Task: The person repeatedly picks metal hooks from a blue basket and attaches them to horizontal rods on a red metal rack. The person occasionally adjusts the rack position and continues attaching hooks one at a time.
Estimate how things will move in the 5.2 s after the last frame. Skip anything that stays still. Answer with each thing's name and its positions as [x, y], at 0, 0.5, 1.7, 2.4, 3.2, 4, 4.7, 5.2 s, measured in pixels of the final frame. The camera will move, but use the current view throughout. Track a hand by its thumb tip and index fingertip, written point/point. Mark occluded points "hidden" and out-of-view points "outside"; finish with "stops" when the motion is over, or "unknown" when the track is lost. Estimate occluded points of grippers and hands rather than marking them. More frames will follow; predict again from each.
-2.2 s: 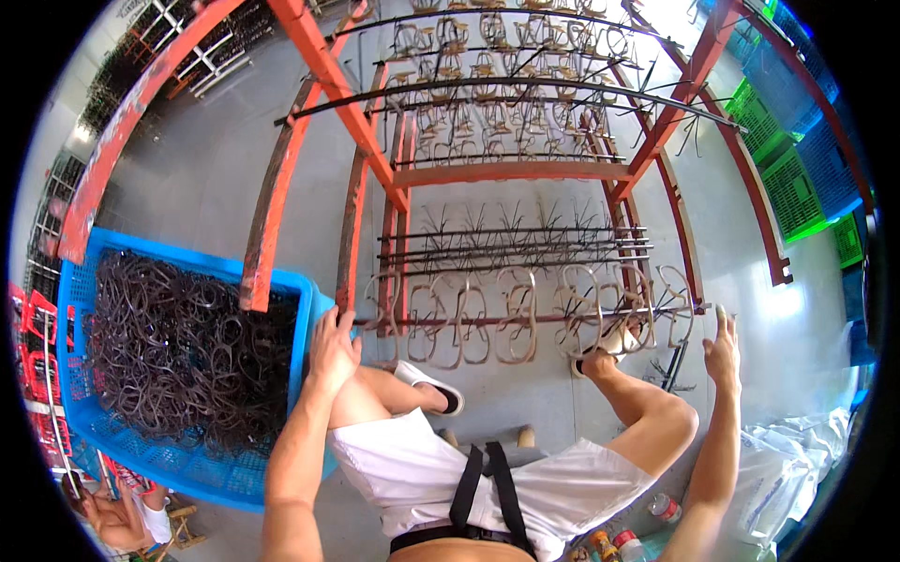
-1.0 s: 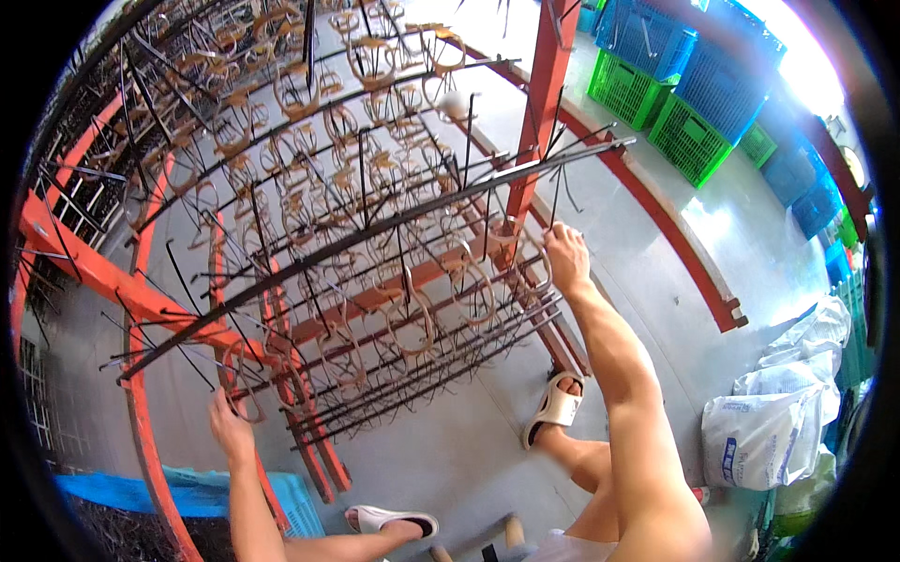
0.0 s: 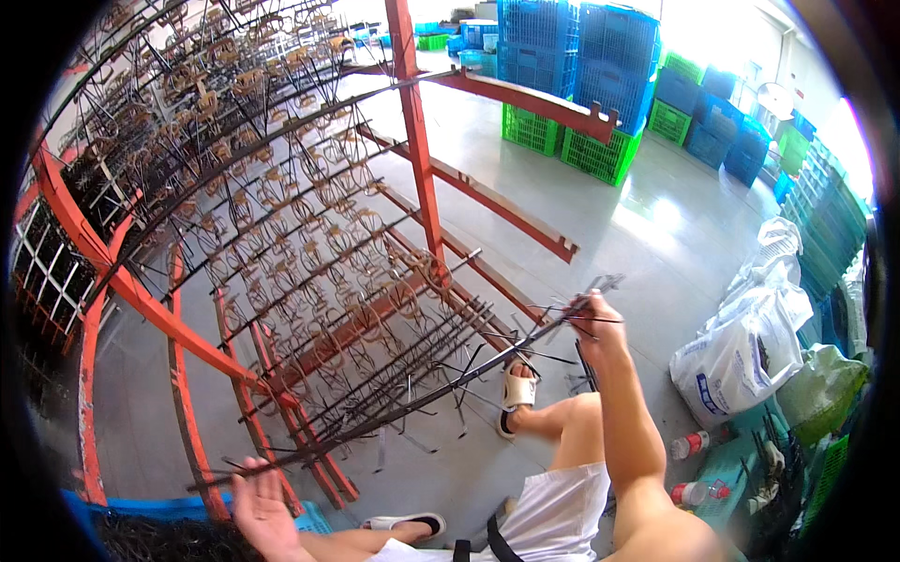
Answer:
black rod with wire hooks: [422, 402] [422, 428] [425, 421] stops
brown eyeglass frame: hidden hidden [264, 548] [368, 463] [504, 337] [497, 343] stops
left hand: [233, 479]/[240, 465] [323, 490]/[327, 481] outside/[247, 558] outside [227, 552]/[235, 557] [229, 551]/[233, 554] [224, 553]/outside [223, 552]/[242, 559]
right hand: [592, 289]/[580, 299] [533, 331]/[528, 337] outside/[277, 554] [378, 477]/[379, 481] [532, 332]/[524, 332] [513, 342]/[506, 340] stops

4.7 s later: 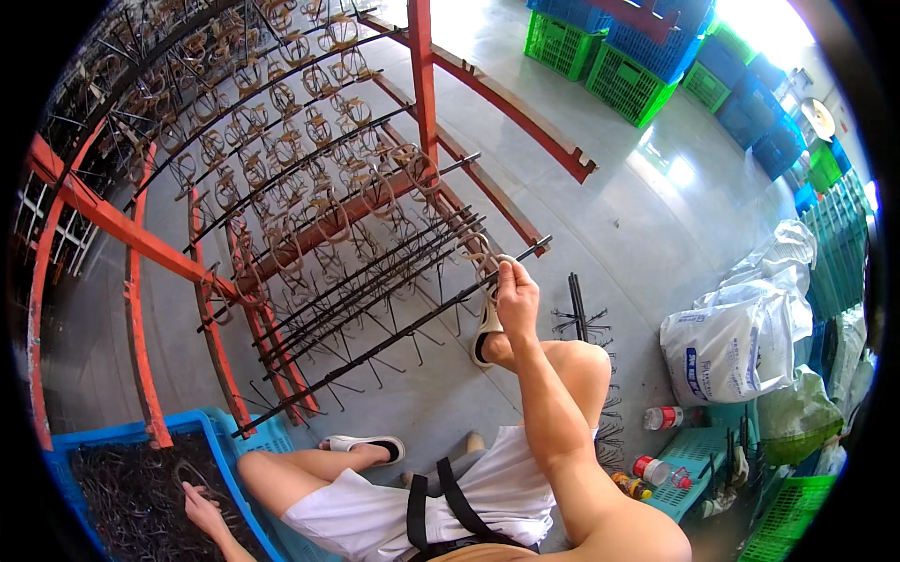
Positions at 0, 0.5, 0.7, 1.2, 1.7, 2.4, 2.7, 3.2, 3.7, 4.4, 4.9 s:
brown eyeglass frame: [191, 478] [190, 476] [190, 473] [192, 487] [174, 481] [460, 279] [454, 279] [449, 276] [451, 274] [431, 296] [448, 286]
brown eyeglass frame: hidden hidden hidden hidden hidden [183, 481] [183, 482] [202, 498] [204, 501] [212, 508] [185, 501]
brown eyeglass frame: hidden hidden hidden hidden hidden [207, 511] [216, 503] [222, 513] [225, 516] [230, 520] [217, 518]
left hand: [182, 482]/[202, 491] [181, 480]/[200, 485] [182, 478]/[201, 484] [195, 495]/[200, 492] [184, 507]/[188, 493] [193, 517]/[186, 502] [198, 515]/[189, 502] [199, 515]/[198, 510] [207, 519]/[205, 514] [227, 529]/[217, 518] [177, 520]/[187, 513]
right hand: [505, 262]/[499, 262] [502, 265]/[498, 259] [506, 261]/[501, 256] [510, 252]/[505, 254] [213, 505]/[203, 485] [481, 286]/[470, 288] [480, 281]/[471, 286] [476, 285]/[468, 283] [474, 283]/[468, 277] [452, 297]/[445, 289] [464, 287]/[459, 281]

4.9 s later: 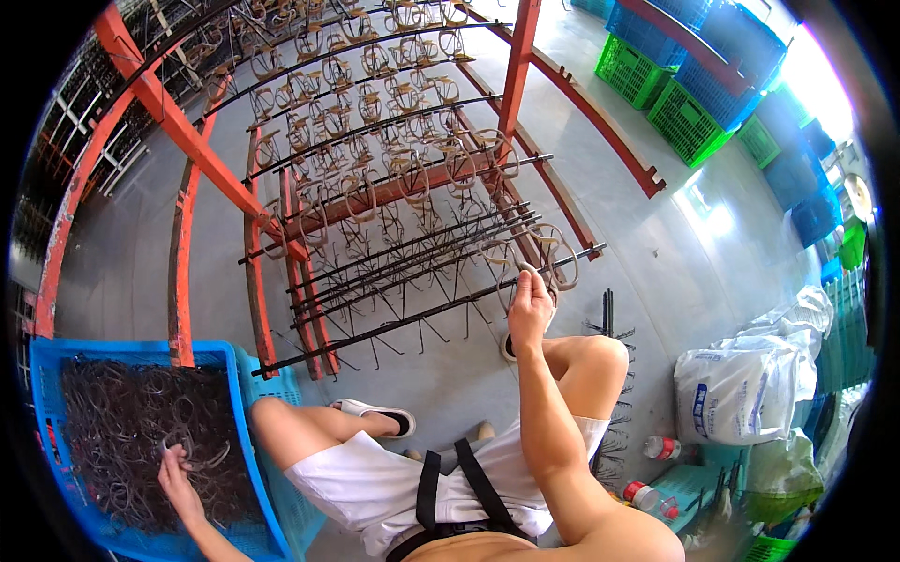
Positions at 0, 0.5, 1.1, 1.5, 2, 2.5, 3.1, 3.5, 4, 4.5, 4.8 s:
brown eyeglass frame: [509, 267] [506, 262] [508, 260] [491, 270] [509, 263] [509, 273] stops
brown eyeglass frame: [179, 433] [178, 427] [185, 421] [197, 416] [249, 420] [363, 414] [457, 285] [454, 282] [449, 284] stops
brown eyeglass frame: [210, 457] [219, 479] [224, 475] [226, 473] [268, 479] [364, 452] [315, 474] [280, 467] [330, 467] [328, 439] [336, 430]
left hand: [165, 451]/[177, 446] [166, 450]/[175, 446] [173, 446]/[182, 443] [174, 443]/[169, 429] [212, 446]/[216, 432] [322, 410]/[339, 398] [289, 474]/[295, 434] [271, 458]/[275, 453] [293, 462]/[299, 454] [301, 456]/[303, 450] [307, 449]/[310, 443]
right hand: [524, 272]/[519, 266] [525, 273]/[520, 266] [526, 272]/[521, 265] [510, 275]/[507, 267] [526, 268]/[523, 265] [429, 399]/[414, 378] [485, 298]/[476, 293] [480, 301]/[473, 290] [472, 298]/[469, 286] [468, 298]/[465, 286] [463, 305]/[463, 294]

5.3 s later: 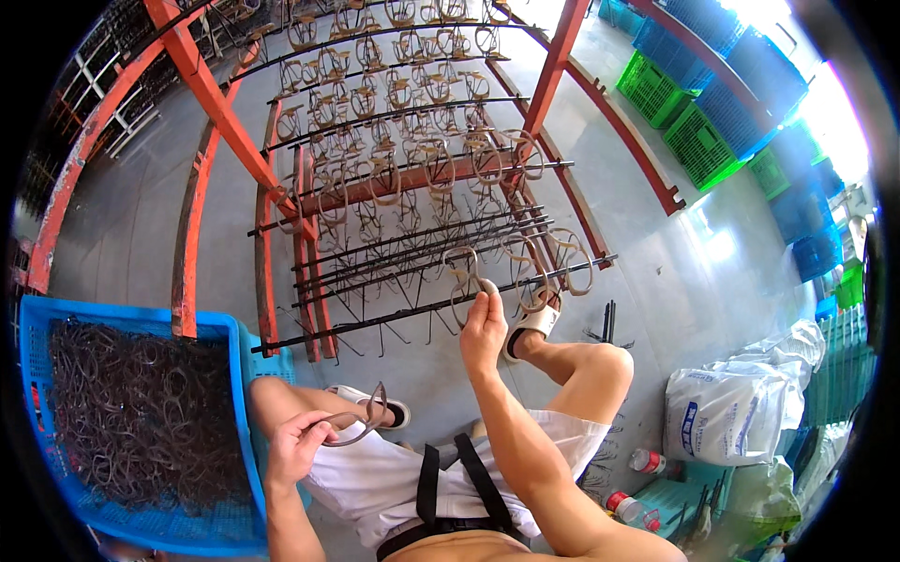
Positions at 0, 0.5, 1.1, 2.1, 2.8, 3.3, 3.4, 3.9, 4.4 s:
brown eyeglass frame: [363, 416] [375, 421] [401, 351] [427, 292] [419, 297] [417, 293] [410, 296] [423, 295] [425, 306]
brown eyeglass frame: hidden hidden hidden hidden [206, 418] [207, 434] [211, 431] [224, 436] [204, 421]
left hand: [326, 425]/[332, 419] [337, 422]/[344, 418] [368, 393]/[369, 382] [223, 410]/[219, 403] [200, 414]/[195, 404] [191, 435]/[187, 429] [195, 433]/[192, 427] [220, 430]/[219, 424] [198, 454]/[211, 453]
right hand: [482, 293]/[481, 282] [493, 292]/[486, 284] [424, 380]/[417, 355] [452, 304]/[441, 314] [442, 304]/[435, 295] [438, 302]/[432, 293] [430, 304]/[426, 294] [438, 301]/[438, 292] [314, 412]/[305, 369]

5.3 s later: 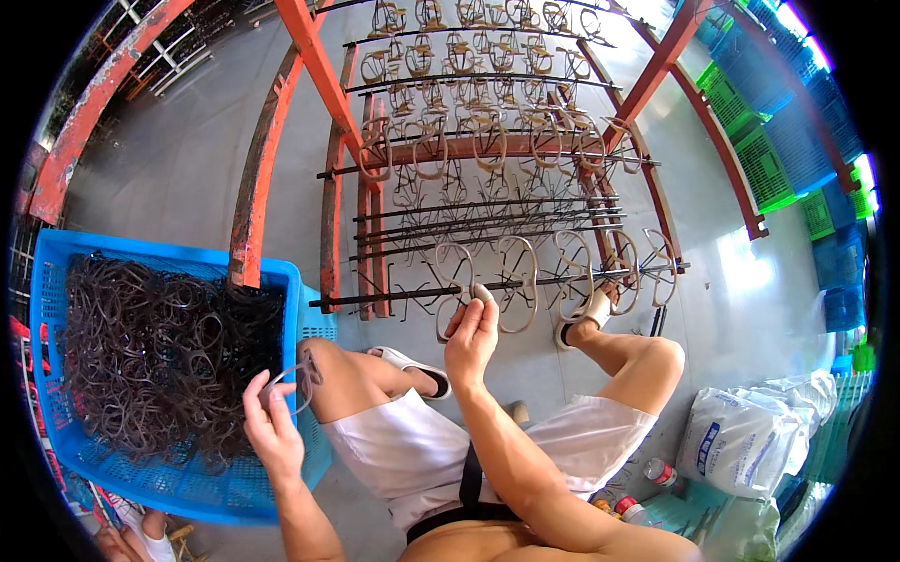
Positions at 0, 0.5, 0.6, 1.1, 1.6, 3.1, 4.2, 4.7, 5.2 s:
brown eyeglass frame: [453, 284] [448, 278] [446, 277] [435, 282] [450, 277] [493, 298] stops
brown eyeglass frame: [291, 381] [285, 383] [285, 383] [285, 385] [325, 391] [394, 282] [372, 281] [381, 284] [444, 306]
left hand: [274, 394]/[266, 373] [254, 394]/[258, 386] [254, 394]/[259, 386] [257, 396]/[263, 390] [279, 402]/[292, 403] [368, 305]/[361, 297] [345, 299]/[351, 307] [356, 301]/[359, 304] [272, 340]/[267, 333]
right hand: [474, 301]/[470, 289] [466, 296]/[464, 283] [465, 295]/[463, 281] [445, 297]/[448, 279] [459, 293]/[467, 273] [399, 306]/[402, 287] [373, 309]/[378, 283] [389, 309]/[392, 295] [426, 367]/[437, 367]

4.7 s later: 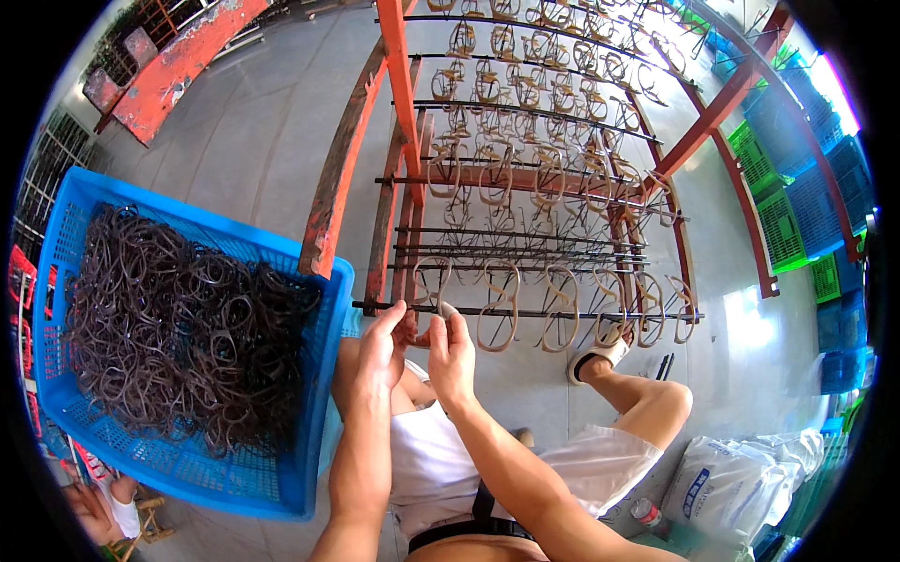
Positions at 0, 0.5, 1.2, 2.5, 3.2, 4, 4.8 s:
brown eyeglass frame: [429, 294] [481, 325] stops
brown eyeglass frame: hidden hidden [271, 298] [691, 302] [676, 301] stops
bunch of brown eyeglass frames: hidden hidden [271, 321] [523, 421] [557, 440] [550, 435] [576, 425]
left hand: [403, 307]/[406, 309] [306, 330]/[302, 322] [264, 295]/[260, 298] [516, 401]/[525, 400] [533, 454]/[546, 431] [527, 434]/[536, 428] [552, 422]/[565, 419]
right hand: [435, 319]/[438, 306] [450, 380]/[459, 382] [393, 390]/[400, 373] [704, 323]/[702, 313] [691, 314]/[686, 309] stops

